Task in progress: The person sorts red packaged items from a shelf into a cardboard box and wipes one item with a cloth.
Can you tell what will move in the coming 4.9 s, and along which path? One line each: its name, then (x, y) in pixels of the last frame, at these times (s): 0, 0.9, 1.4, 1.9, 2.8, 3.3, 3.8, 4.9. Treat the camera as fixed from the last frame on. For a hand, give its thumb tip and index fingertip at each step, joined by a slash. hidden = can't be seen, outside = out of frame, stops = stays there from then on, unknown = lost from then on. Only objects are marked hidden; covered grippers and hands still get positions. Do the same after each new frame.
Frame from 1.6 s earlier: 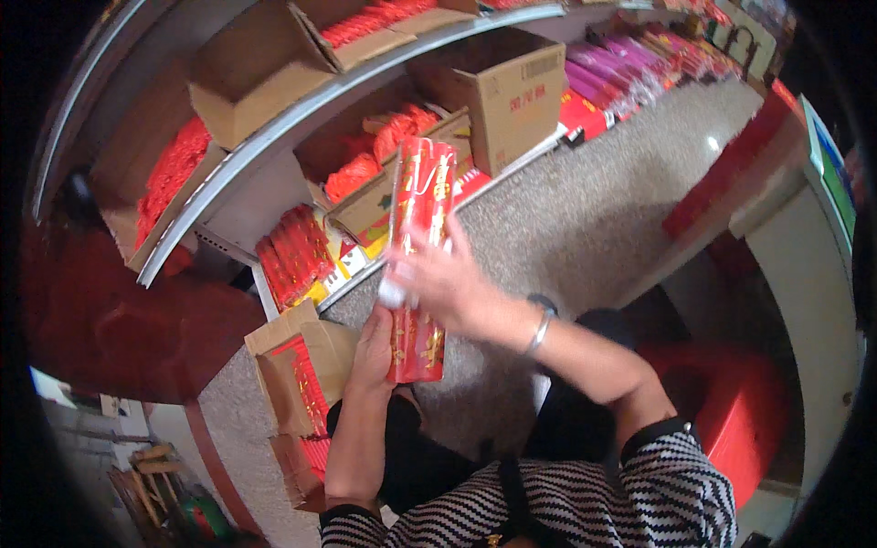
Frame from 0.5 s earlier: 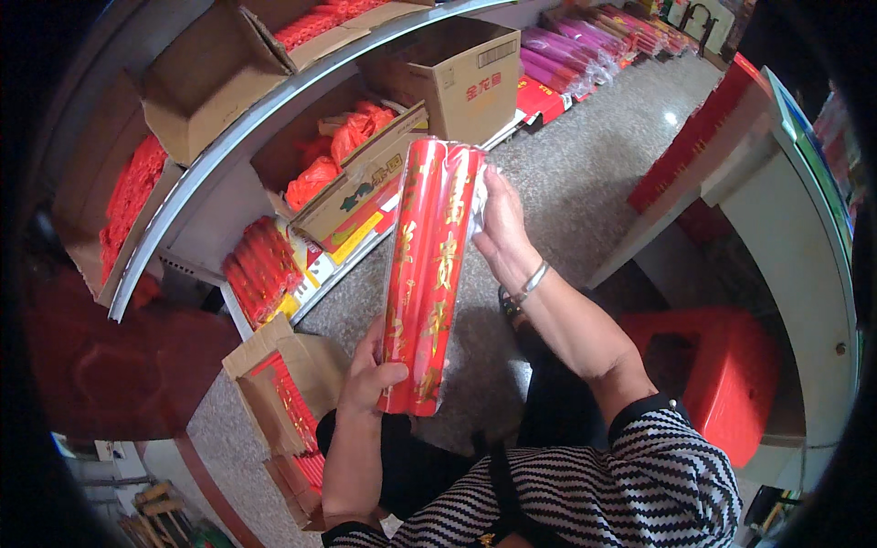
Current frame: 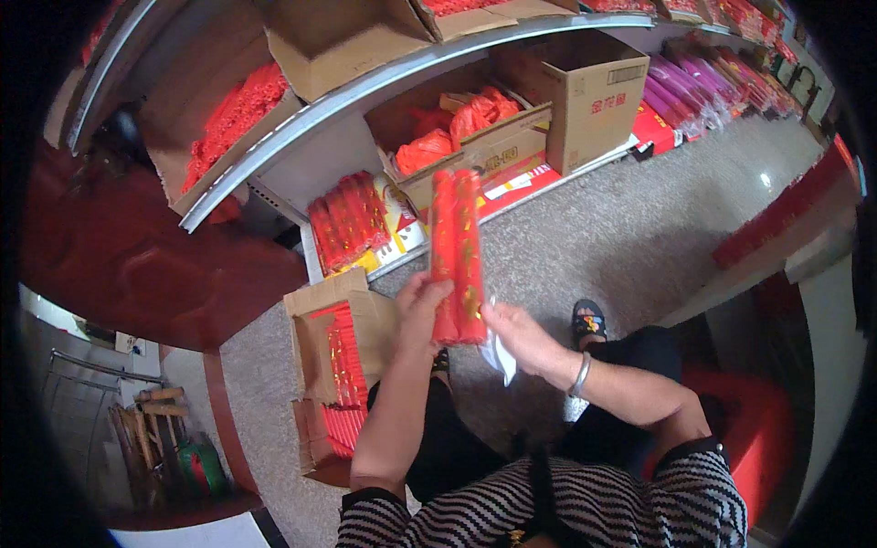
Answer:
red candle pack with gold lettering: (456, 256) (328, 234) stops
red candle pack with gold lettering: hidden hidden (351, 355) (358, 359) (309, 314) (507, 296) (486, 300) (453, 264)
white wiping cloth: (497, 349) (496, 336) (494, 342) (488, 343) (458, 265) (500, 203) (488, 243) (504, 352)
left hand: (444, 284)/(443, 273) (314, 259)/(310, 255) (339, 365)/(335, 359) (365, 373)/(356, 377) (302, 334)/(313, 308) (471, 285)/(501, 294) (456, 287)/(483, 281) (453, 265)/(443, 261)
right hand: (484, 304)/(465, 320) (494, 322)/(494, 334) (490, 332)/(490, 339) (482, 334)/(484, 342) (463, 278)/(455, 250) (518, 222)/(511, 188) (498, 267)/(481, 237) (470, 335)/(463, 318)

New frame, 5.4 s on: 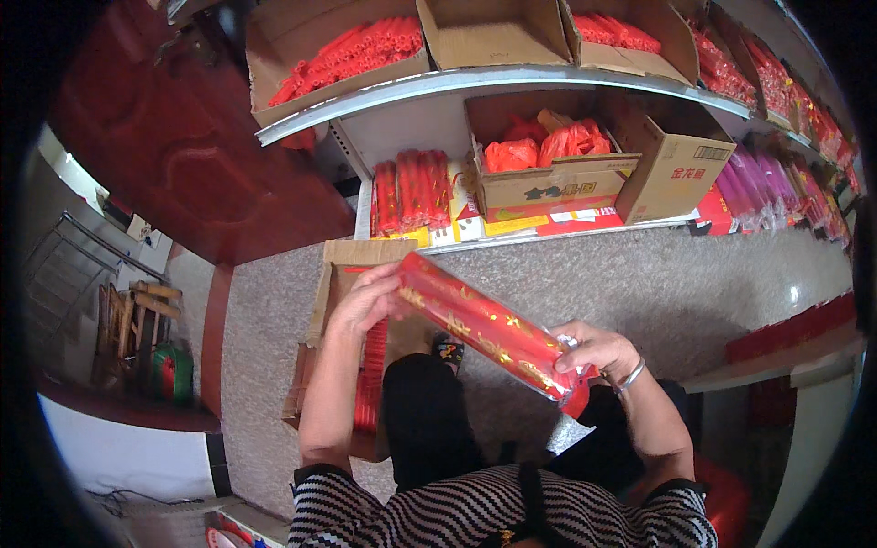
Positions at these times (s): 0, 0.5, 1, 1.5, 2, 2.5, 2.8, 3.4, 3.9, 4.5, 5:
red candle pack with gold lettering: (491, 329) (422, 259) (388, 190) stops
white wiping cloth: (569, 349) (564, 289) (542, 322) (537, 312) (530, 314) (529, 310) (542, 302) (508, 302) (507, 307) (525, 301) (533, 302)
left hand: (397, 280)/(408, 269) (344, 268)/(349, 261) (378, 216)/(378, 216) (270, 186)/(318, 131) (113, 335)/(90, 225) unknown
right hand: (560, 372)/(538, 357) (576, 267)/(563, 277) (549, 305)/(543, 312) (538, 304)/(532, 309) (531, 300)/(525, 304) (527, 298)/(520, 298) (540, 286)/(536, 289) (501, 283)/(495, 286) (496, 291)/(492, 292) (521, 286)/(518, 286) (533, 288)/(528, 290)

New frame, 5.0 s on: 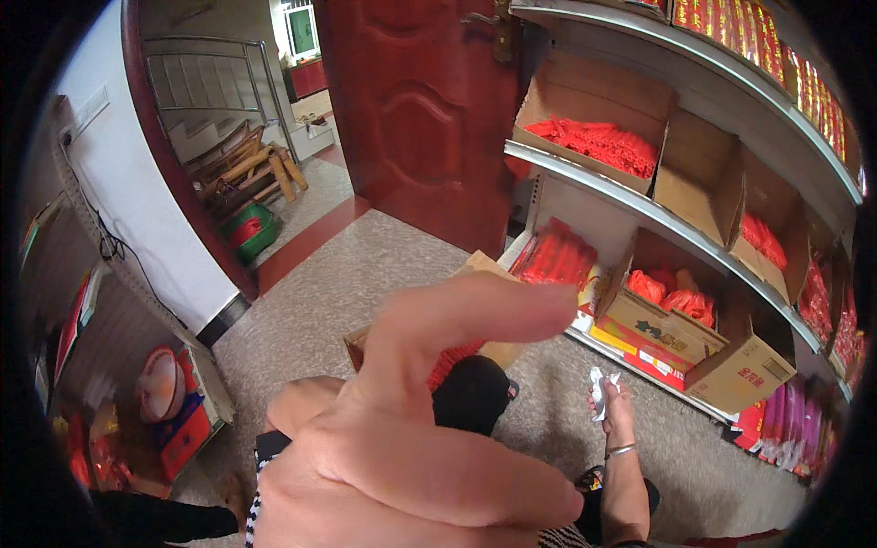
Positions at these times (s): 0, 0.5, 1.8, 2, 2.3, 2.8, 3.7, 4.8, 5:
red candle pack with gold lettering: (443, 325) (443, 325) (449, 322) (448, 329) (448, 333) (451, 331) (517, 287) (672, 405) (686, 395)
white wiping cloth: (600, 390) (599, 391) (592, 415) (587, 418) (580, 418) (576, 415) (604, 368) (681, 418) (667, 425)
left hand: (584, 504)/(595, 474) outside (423, 344)/(418, 341) (429, 338)/(416, 343) (431, 337)/(419, 337) (435, 340)/(427, 326) (479, 317)/(488, 305) (619, 414)/(632, 399) (633, 408)/(643, 388)
right hand: (607, 380)/(602, 381) (605, 380)/(599, 380) (598, 404)/(592, 407) (594, 409)/(589, 415) (586, 408)/(582, 415) (582, 405)/(578, 414) (612, 364)/(605, 361) (720, 410)/(707, 380) (705, 399)/(685, 377)

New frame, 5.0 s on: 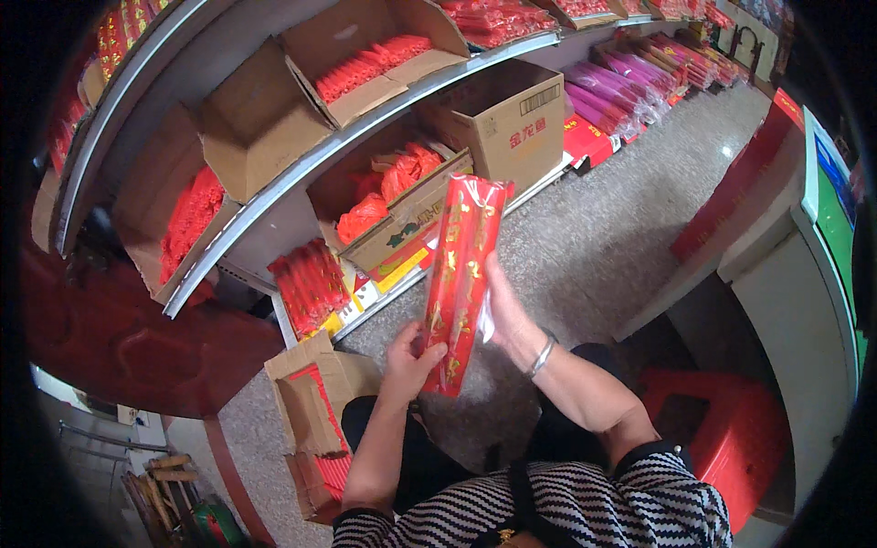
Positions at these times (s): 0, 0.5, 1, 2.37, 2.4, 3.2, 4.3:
red candle pack with gold lettering: (460, 285) (400, 277) (357, 307) (294, 290) stops
red candle pack with gold lettering: (329, 397) (329, 397) (329, 397) hidden hidden (346, 410) (317, 425)
white wiping cloth: (486, 318) (446, 368) (422, 383) (424, 375) (423, 375) (435, 376) (423, 370)
left hand: (443, 346)/(431, 318) (396, 318)/(400, 300) (357, 320)/(365, 316) (308, 307)/(296, 302) (310, 309)/(298, 303) (344, 425)/(342, 425) (322, 442)/(318, 448)
right hand: (488, 252)/(446, 263) (399, 348)/(396, 314) (392, 370)/(391, 359) (418, 385)/(423, 383) (417, 384)/(422, 383) (432, 382)/(436, 380) (415, 374)/(425, 371)

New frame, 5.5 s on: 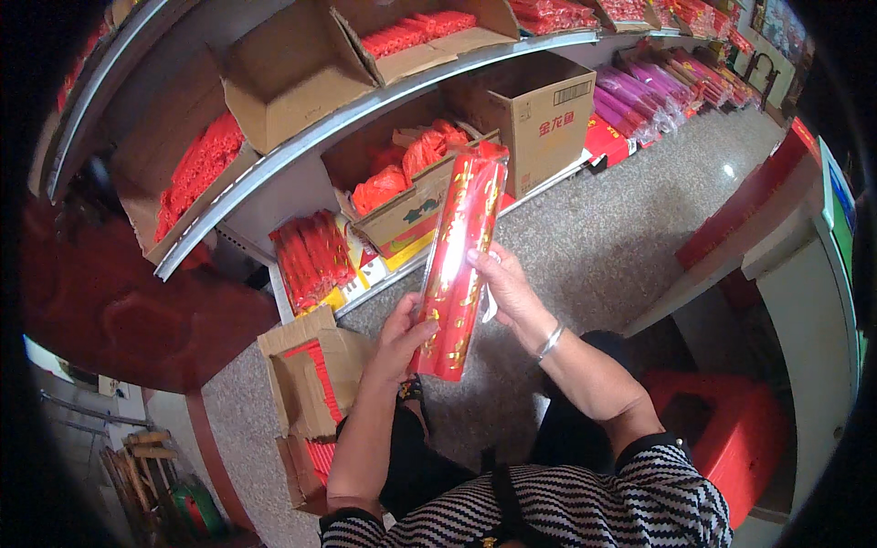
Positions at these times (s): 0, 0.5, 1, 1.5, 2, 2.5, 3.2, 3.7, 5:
red candle pack with gold lettering: (460, 263) (433, 271) (421, 270) (459, 288) (453, 270) (394, 283) (353, 291) (374, 282) (306, 237)
white wiping cloth: (489, 295) (482, 271) (405, 310) (530, 191) (477, 311) (450, 330) (435, 366) (448, 345) (436, 325)
left hand: (433, 318)/(432, 294) (397, 316)/(445, 302) (396, 309)/(426, 298) (442, 359)/(452, 319) (440, 336)/(432, 311) (408, 296)/(406, 284) (360, 291)/(366, 281) (402, 296)/(398, 282) (323, 259)/(312, 261)
right hand: (471, 251)/(459, 240) (490, 231)/(467, 235) (421, 341)/(394, 309) (533, 201)/(530, 187) (483, 241)/(435, 250) (419, 346)/(411, 309) (412, 359)/(407, 347) (427, 329)/(420, 325) (433, 328)/(432, 326)

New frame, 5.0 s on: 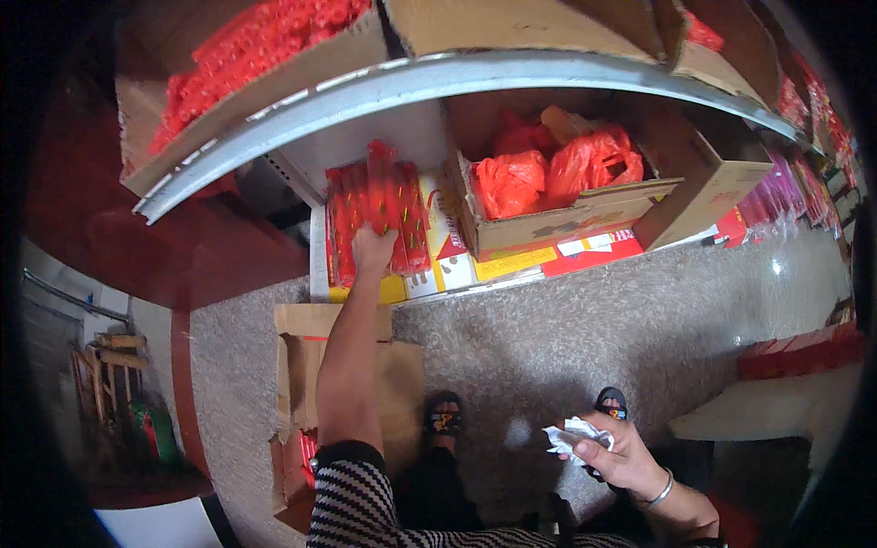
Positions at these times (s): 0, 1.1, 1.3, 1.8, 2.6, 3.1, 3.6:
white wiping cloth: (575, 440) (565, 432) (580, 432) (673, 381) (682, 377) (692, 383) (671, 386)
open cardboard box of red candles: (349, 411) (336, 426) (339, 433) (336, 446) (336, 423) stops
left hand: (393, 232)/(376, 228) (379, 472)/(376, 467) (405, 479)/(398, 472) (407, 482)/(399, 473) (322, 420)/(324, 410) (316, 329)/(318, 329) (331, 321)/(332, 319)
right hand: (576, 448)/(565, 433) (570, 431)/(555, 415) (588, 429)/(574, 409) (682, 368)/(671, 357) (689, 372)/(678, 361) (696, 378)/(689, 376) (671, 380)/(667, 376)

